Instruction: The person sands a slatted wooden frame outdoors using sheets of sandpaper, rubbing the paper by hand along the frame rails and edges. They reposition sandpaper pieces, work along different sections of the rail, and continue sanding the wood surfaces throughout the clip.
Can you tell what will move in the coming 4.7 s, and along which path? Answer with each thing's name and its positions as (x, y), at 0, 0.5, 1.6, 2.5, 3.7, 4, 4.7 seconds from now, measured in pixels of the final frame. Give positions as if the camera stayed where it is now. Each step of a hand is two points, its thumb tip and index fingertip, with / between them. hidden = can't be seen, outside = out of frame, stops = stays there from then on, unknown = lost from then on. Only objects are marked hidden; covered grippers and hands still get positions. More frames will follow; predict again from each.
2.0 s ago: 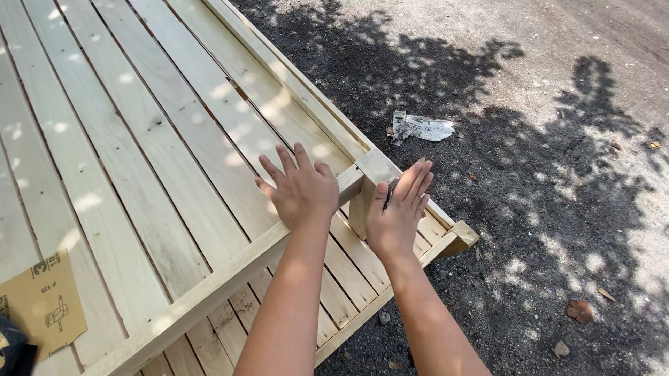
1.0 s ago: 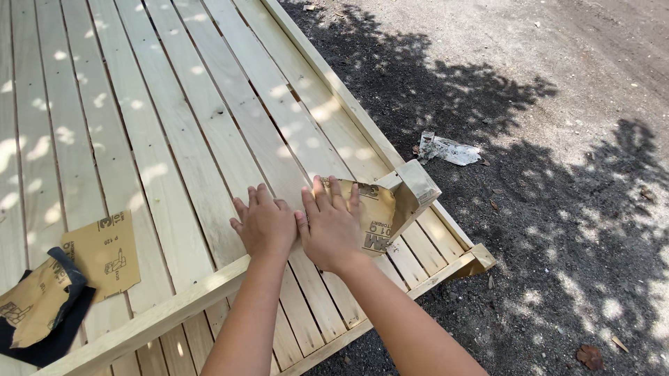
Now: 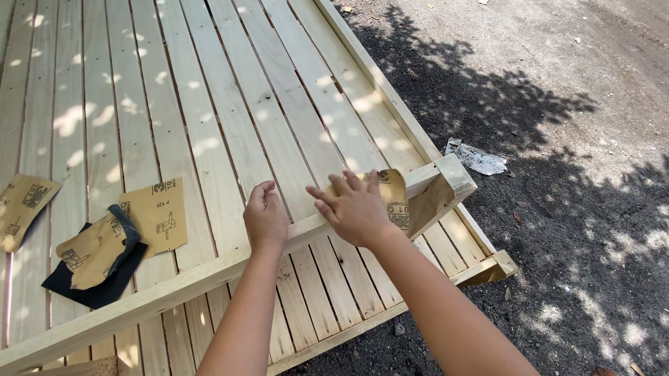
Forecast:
tan sandpaper sheet with black grit: (383, 198) (400, 182) (347, 199) (334, 205) (295, 213) (397, 176) (402, 183)
left hand: (271, 190)/(276, 183) (283, 186)/(286, 180) (248, 202)/(248, 201) (217, 214)/(217, 215) (214, 211)/(217, 213) (218, 211)/(222, 216) (219, 213)/(222, 218)
right hand: (313, 200)/(302, 179) (374, 195)/(353, 182) (344, 212)/(323, 195) (321, 222)/(284, 214) (278, 235)/(247, 222) (379, 198)/(351, 172) (378, 204)/(368, 166)

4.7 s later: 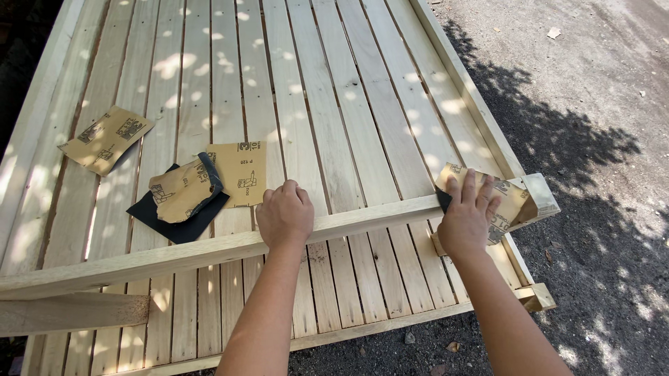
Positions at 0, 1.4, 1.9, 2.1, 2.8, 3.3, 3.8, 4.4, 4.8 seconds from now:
tan sandpaper sheet with black grit: (483, 200) (455, 204) (492, 197) (440, 210) (388, 221) (470, 208) (480, 204) (439, 212) (403, 221)
right hand: (450, 215)/(450, 174) (427, 216)/(445, 178) (461, 208)/(448, 168) (408, 219)/(399, 175) (350, 227)/(331, 197) (447, 212)/(451, 170) (448, 209)/(460, 164) (419, 219)/(426, 178) (386, 227)/(391, 185)

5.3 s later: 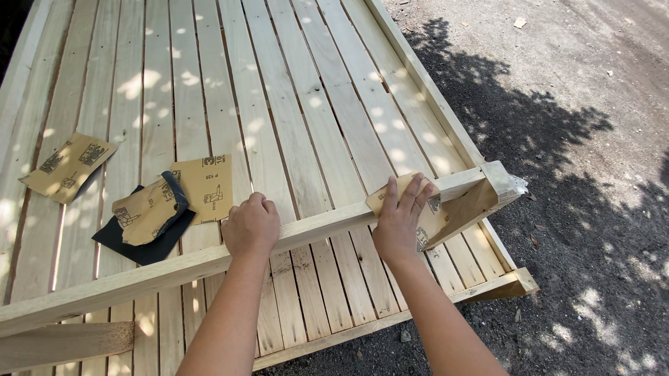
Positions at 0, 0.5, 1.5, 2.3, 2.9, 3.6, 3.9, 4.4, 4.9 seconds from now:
tan sandpaper sheet with black grit: (410, 209) (442, 195) (421, 202) (462, 190) (465, 197) (425, 203) (403, 169) (334, 211) (365, 197)
left hand: (266, 202)/(264, 206) (293, 200)/(289, 201) (294, 196)/(282, 199) (295, 195)/(283, 199) (296, 193)/(284, 196) (297, 193)/(287, 194) (299, 192)/(292, 195) (292, 193)/(288, 195) (280, 193)/(273, 191)
right hand: (391, 220)/(398, 176) (410, 205)/(433, 164) (412, 204)/(420, 162) (435, 193)/(448, 150) (430, 192)/(428, 170) (391, 212)/(383, 193) (420, 190)/(398, 165) (351, 212)/(336, 207) (374, 208)/(354, 194)

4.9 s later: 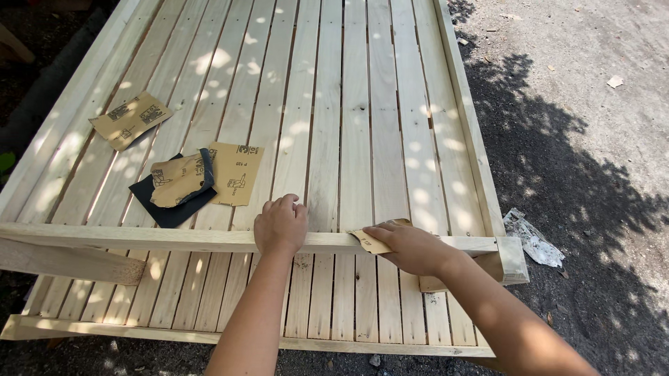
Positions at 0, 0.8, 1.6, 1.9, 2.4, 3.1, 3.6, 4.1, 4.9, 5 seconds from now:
tan sandpaper sheet with black grit: (378, 236) (365, 224) (365, 223) (368, 235) (323, 231) (325, 232) (313, 235) (313, 231) (303, 233) (331, 235)
left hand: (298, 206)/(294, 200) (301, 204)/(293, 198) (304, 200)/(298, 193) (266, 207)/(264, 197) (237, 206)/(238, 200) (249, 210)/(249, 205) stops
right hand: (383, 250)/(369, 230) (375, 228)/(385, 237) (355, 243)/(336, 226) (379, 254)/(350, 220) (272, 244)/(270, 212) (270, 252)/(280, 221) (276, 253)/(296, 223) (261, 246)/(286, 233) (255, 243)/(276, 230) (299, 245)/(317, 229)

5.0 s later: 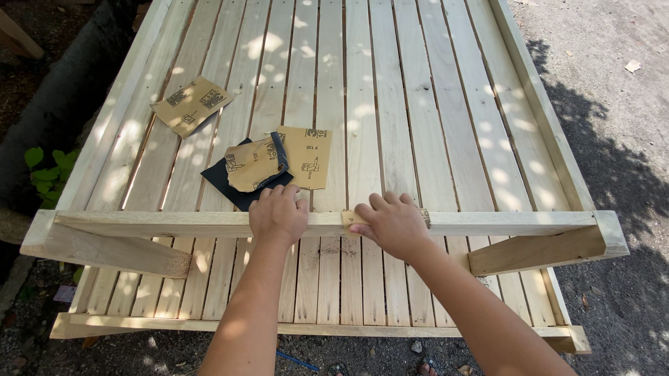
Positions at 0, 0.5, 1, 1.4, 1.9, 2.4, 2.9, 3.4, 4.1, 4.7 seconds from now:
tan sandpaper sheet with black grit: (385, 219) (352, 217) (453, 221) (330, 211) (427, 222) (351, 215) (335, 207) (468, 213) (450, 212) (348, 209)
left hand: (297, 201)/(295, 193) (296, 192)/(296, 176) (283, 193)/(276, 177) (280, 191)/(279, 171) (286, 195)/(283, 176) (281, 191)/(277, 170) (285, 191)/(281, 169) (282, 192)/(279, 169) (281, 193)/(276, 168) (278, 190)/(273, 164)
right hand: (353, 230)/(367, 214) (317, 228)/(338, 214) (430, 226)/(445, 210) (282, 224)/(297, 214) (410, 228)/(427, 215) (336, 228)/(346, 209) (295, 226)/(297, 205) (446, 223)/(436, 196) (421, 222)/(407, 197) (319, 229)/(304, 205)

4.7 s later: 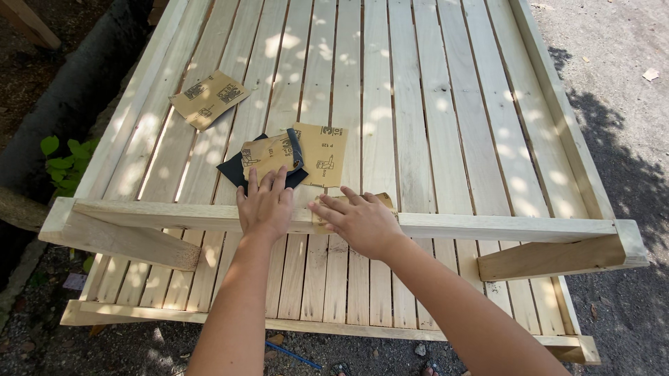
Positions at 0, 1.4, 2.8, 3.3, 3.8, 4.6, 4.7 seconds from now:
tan sandpaper sheet with black grit: (358, 210) (402, 214) (418, 216) (365, 218) (239, 200) (369, 220) (310, 214)
left hand: (287, 188)/(283, 162) (353, 200)/(341, 179) (383, 196)/(370, 177) (266, 200)/(241, 180) (184, 197)/(163, 185) (265, 184)/(253, 169) (263, 183)/(252, 167)
right hand: (327, 229)/(313, 204) (371, 228)/(362, 202) (415, 227)/(404, 201) (366, 229)/(343, 206) (193, 217)/(176, 196) (362, 228)/(375, 213) (297, 225)/(313, 203)

